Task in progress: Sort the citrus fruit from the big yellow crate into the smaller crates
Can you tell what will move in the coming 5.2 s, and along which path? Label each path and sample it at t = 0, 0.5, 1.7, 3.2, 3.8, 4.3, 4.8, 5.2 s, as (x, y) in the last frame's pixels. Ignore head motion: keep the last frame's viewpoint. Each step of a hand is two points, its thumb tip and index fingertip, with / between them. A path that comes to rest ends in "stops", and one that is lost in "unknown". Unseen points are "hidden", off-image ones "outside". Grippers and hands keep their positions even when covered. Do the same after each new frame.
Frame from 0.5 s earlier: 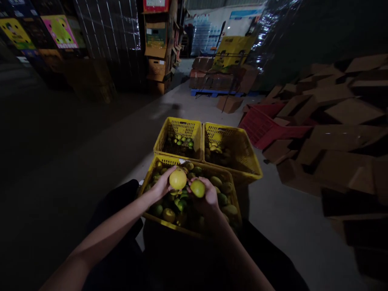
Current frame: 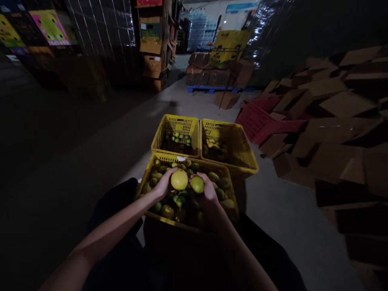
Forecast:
large smooth yellow lemon: (179, 179) (179, 173) (178, 176) (184, 173) (173, 177) (176, 182) (205, 170) (200, 171)
small yellow-green lemon: (197, 184) (194, 177) (194, 177) (198, 180) (192, 177) (185, 170) (177, 162) (182, 165)
left hand: (177, 167)/(183, 172) (175, 165)/(182, 166) (176, 162)/(179, 181) (181, 171)/(184, 164) (172, 166)/(177, 168) (179, 166)/(180, 170) (185, 168)/(180, 153) (189, 174)/(182, 158)
right hand: (197, 171)/(196, 176) (197, 173)/(197, 169) (197, 164)/(192, 176) (199, 166)/(193, 178) (196, 169)/(192, 170) (169, 188)/(178, 171) (195, 173)/(210, 160) (193, 174)/(204, 161)

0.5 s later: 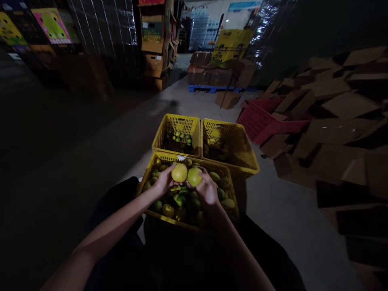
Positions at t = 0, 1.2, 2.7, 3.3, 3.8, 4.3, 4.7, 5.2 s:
large smooth yellow lemon: (179, 172) (179, 175) (185, 172) (174, 176) (177, 182) (206, 169) (202, 170) (201, 171)
small yellow-green lemon: (195, 176) (195, 176) (198, 179) (193, 177) (186, 169) (178, 161) (183, 165) (184, 165)
left hand: (176, 164)/(183, 166) (177, 161)/(180, 180) (182, 171)/(185, 164) (173, 165)/(178, 167) (180, 165)/(181, 170) (186, 168)/(181, 153) (190, 174)/(184, 157) (190, 176)/(184, 159)
right hand: (198, 172)/(198, 168) (198, 164)/(193, 175) (201, 165)/(194, 177) (197, 169)/(193, 170) (170, 188)/(179, 170) (196, 172)/(211, 159) (194, 173)/(205, 161) (194, 174)/(203, 162)

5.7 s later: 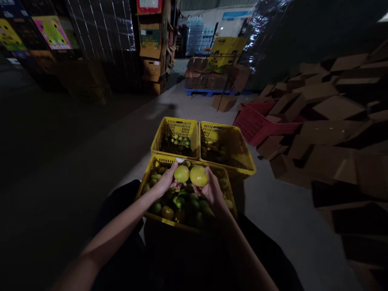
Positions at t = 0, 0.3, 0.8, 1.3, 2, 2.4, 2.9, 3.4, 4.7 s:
large smooth yellow lemon: (199, 175) (197, 177) (199, 170) (200, 168) (192, 171) (189, 182) (189, 187) (189, 183) (200, 173)
small yellow-green lemon: (182, 174) (180, 174) (182, 166) (184, 166) (177, 169) (175, 177) (174, 181) (175, 177) (178, 165)
left hand: (178, 160)/(186, 177) (177, 160)/(180, 182) (187, 171)/(180, 163) (185, 170)/(180, 158) (175, 159)/(180, 160) (172, 161)/(179, 165) (174, 165)/(183, 169) (170, 165)/(181, 166) (186, 172)/(179, 153)
right hand: (206, 166)/(197, 173) (202, 166)/(196, 177) (192, 174)/(203, 167) (195, 177)/(205, 163) (201, 168)/(198, 167) (193, 167)/(186, 176) (193, 170)/(178, 178) (196, 168)/(183, 175) (195, 177)/(199, 167)

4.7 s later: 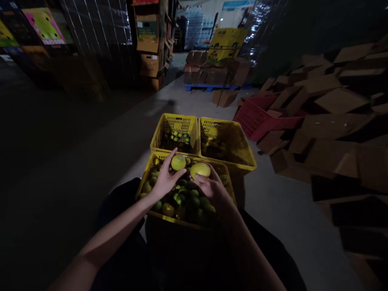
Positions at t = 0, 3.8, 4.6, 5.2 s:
small yellow lemon: hidden hidden (200, 161) (209, 175)
left hand: (186, 169)/(179, 150) (171, 205)/(171, 201) (145, 173)/(144, 173) (159, 175)/(155, 176)
right hand: (195, 174)/(199, 164) (194, 158)/(194, 158) (201, 156)/(198, 158) (213, 169)/(206, 171)

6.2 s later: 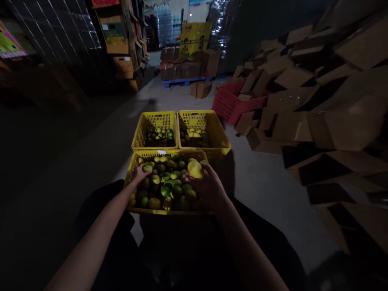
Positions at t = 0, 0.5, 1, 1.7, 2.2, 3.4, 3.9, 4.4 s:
small yellow lemon: (195, 169) (189, 161) (182, 159) (172, 160) (168, 162) (171, 168) (174, 168) (168, 170)
bumpy green-yellow lemon: (147, 168) (140, 150) (156, 159) (158, 160) (155, 162) (159, 171) (161, 173) (158, 175)
left hand: (151, 171)/(147, 165) (133, 145)/(147, 149) (150, 155)/(156, 154) (164, 171)/(157, 154) (157, 168)/(156, 154) (154, 159)/(161, 176) (158, 163)/(165, 170) (157, 170)/(163, 163)
right hand: (197, 162)/(192, 164) (192, 154)/(183, 159) (184, 155)/(180, 157) (166, 167)/(172, 155) (166, 166)/(168, 155) (169, 158)/(171, 171) (171, 157)/(169, 167) (163, 162)/(168, 168)

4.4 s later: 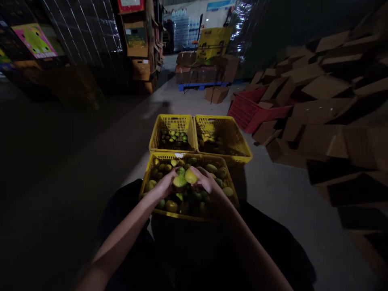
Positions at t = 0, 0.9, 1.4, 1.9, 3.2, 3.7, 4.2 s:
small yellow lemon: (192, 175) (178, 172) (177, 171) (179, 173) (176, 165) stops
bumpy green-yellow lemon: (180, 179) (187, 177) (187, 175) hidden (192, 167) stops
left hand: (180, 175)/(184, 167) (178, 163)/(187, 164) (173, 163)/(183, 164) (176, 166)/(184, 168) (182, 172)/(175, 161) (183, 174)/(174, 161) (174, 160)/(176, 164)

